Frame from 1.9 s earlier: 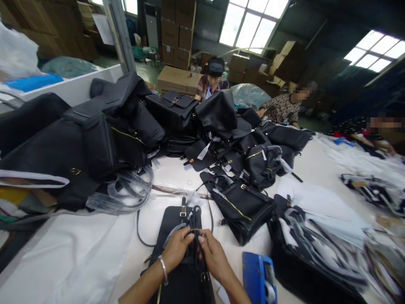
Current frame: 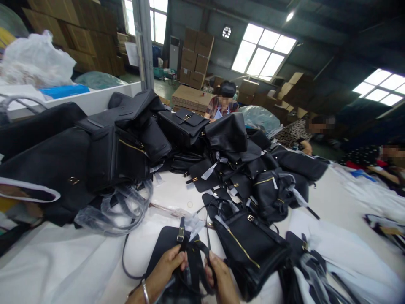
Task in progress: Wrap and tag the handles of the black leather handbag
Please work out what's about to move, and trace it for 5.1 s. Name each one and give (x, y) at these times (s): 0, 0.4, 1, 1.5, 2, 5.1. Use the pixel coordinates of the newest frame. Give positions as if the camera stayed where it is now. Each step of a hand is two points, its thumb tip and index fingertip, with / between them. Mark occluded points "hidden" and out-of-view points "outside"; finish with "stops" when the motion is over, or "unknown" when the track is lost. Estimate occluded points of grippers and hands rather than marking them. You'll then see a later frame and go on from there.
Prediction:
left hand: (188, 251)/(187, 263) (191, 253)/(190, 261) (189, 247)/(189, 254) (190, 250)/(188, 259) (187, 266)/(187, 274) outside
right hand: (213, 255)/(207, 264) (197, 272)/(196, 277) (212, 246)/(210, 246) (198, 257)/(193, 259) (204, 225)/(204, 230) unknown

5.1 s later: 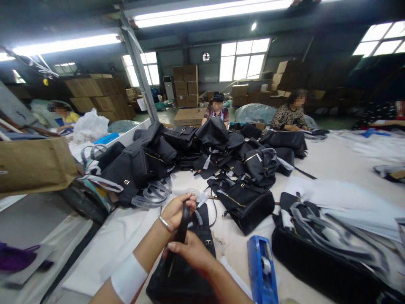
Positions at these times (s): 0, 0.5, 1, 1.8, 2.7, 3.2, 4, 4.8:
black leather handbag with gold zipper and straps: (187, 262) (183, 253) (187, 250) (187, 242) (187, 249) stops
left hand: (193, 195)/(193, 195) (169, 257)/(175, 260) (167, 257)/(166, 270) (150, 277)/(140, 296) (111, 261)/(108, 267) (106, 262)/(108, 256) unknown
right hand: (173, 244)/(170, 239) (182, 223)/(184, 221) (193, 226)/(196, 229) (185, 248)/(186, 252) (186, 247)/(186, 251) (185, 248)/(187, 253) (188, 254)/(188, 259) (191, 257)/(189, 261)

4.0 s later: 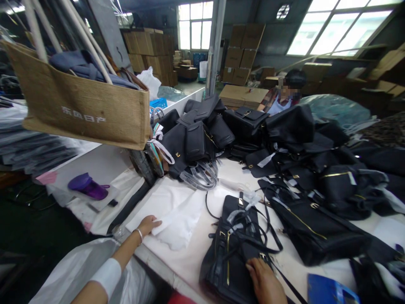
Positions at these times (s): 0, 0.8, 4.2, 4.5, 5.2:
clear plastic strap sleeve: hidden hidden (231, 259) (222, 249) (210, 242)
right hand: (251, 266)/(248, 269) (255, 271)/(250, 274) outside unknown

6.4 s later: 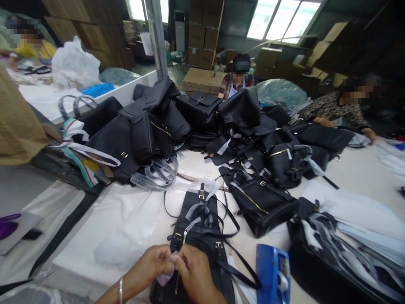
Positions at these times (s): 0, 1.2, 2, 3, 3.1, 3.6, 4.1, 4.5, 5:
clear plastic strap sleeve: (167, 269) (168, 256) (176, 253) (174, 256) (176, 255) (168, 258) (171, 255) (173, 252) (160, 239)
left hand: (177, 267)/(167, 266) (173, 254)/(166, 256) (178, 254)/(173, 258) (176, 261)/(171, 258) (177, 259)/(173, 259) (174, 249)/(165, 264) (177, 245)/(169, 263) (180, 241)/(173, 257) (187, 234)/(183, 245)
right hand: (177, 258)/(180, 266) (198, 243)/(198, 245) (198, 239)/(195, 244) (193, 245)/(198, 250) (191, 245)/(196, 249) (192, 246)/(189, 242) (186, 249)/(182, 244) (190, 247)/(189, 245) (191, 241)/(190, 234)

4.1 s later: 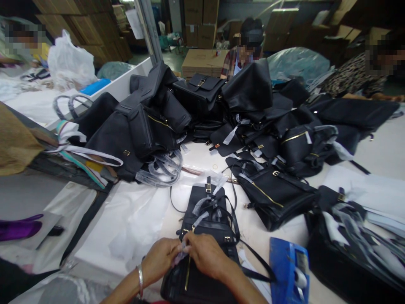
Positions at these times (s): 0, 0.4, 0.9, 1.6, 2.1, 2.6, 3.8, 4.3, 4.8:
black leather handbag with gold zipper and straps: (202, 249) (203, 248) (204, 248) (205, 239) (202, 242) (206, 241) stops
clear plastic strap sleeve: (180, 253) (181, 249) (168, 236) (197, 206) (197, 214) stops
clear plastic strap sleeve: hidden hidden hidden hidden hidden (116, 256) (197, 270) (216, 263) (198, 260)
left hand: (183, 245)/(176, 263) (186, 241)/(180, 257) (193, 233)/(190, 244) (124, 231)/(125, 223) (117, 238)/(113, 245) (117, 244)/(119, 248) (180, 279)/(179, 275) unknown
right hand: (192, 250)/(189, 244) (197, 247)/(196, 245) (198, 240)/(197, 233) (217, 216)/(221, 213) (221, 231)/(222, 222) (159, 268)/(166, 281) (211, 273)/(210, 274) (216, 268)/(215, 262) (211, 251)/(211, 257)

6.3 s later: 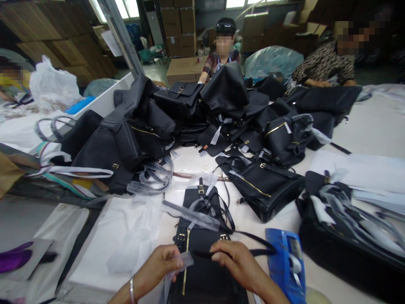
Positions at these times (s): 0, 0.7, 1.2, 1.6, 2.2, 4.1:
black leather handbag with gold zipper and straps: (201, 249) (202, 248) (202, 247) (202, 245) (202, 238) (207, 271)
clear plastic strap sleeve: (191, 216) (191, 216) (191, 216) (191, 216) (185, 208) (208, 245)
clear plastic strap sleeve: (180, 263) (187, 272) (193, 270) (195, 258) (188, 214) outside
left hand: (185, 263)/(179, 267) (193, 269)/(191, 279) (197, 262)/(193, 278) (199, 253)/(196, 269) (214, 222)/(216, 223) outside
right hand: (215, 256)/(212, 259) (199, 274)/(195, 259) (209, 265)/(209, 265) (220, 262)/(218, 263) (224, 229)/(223, 224) outside

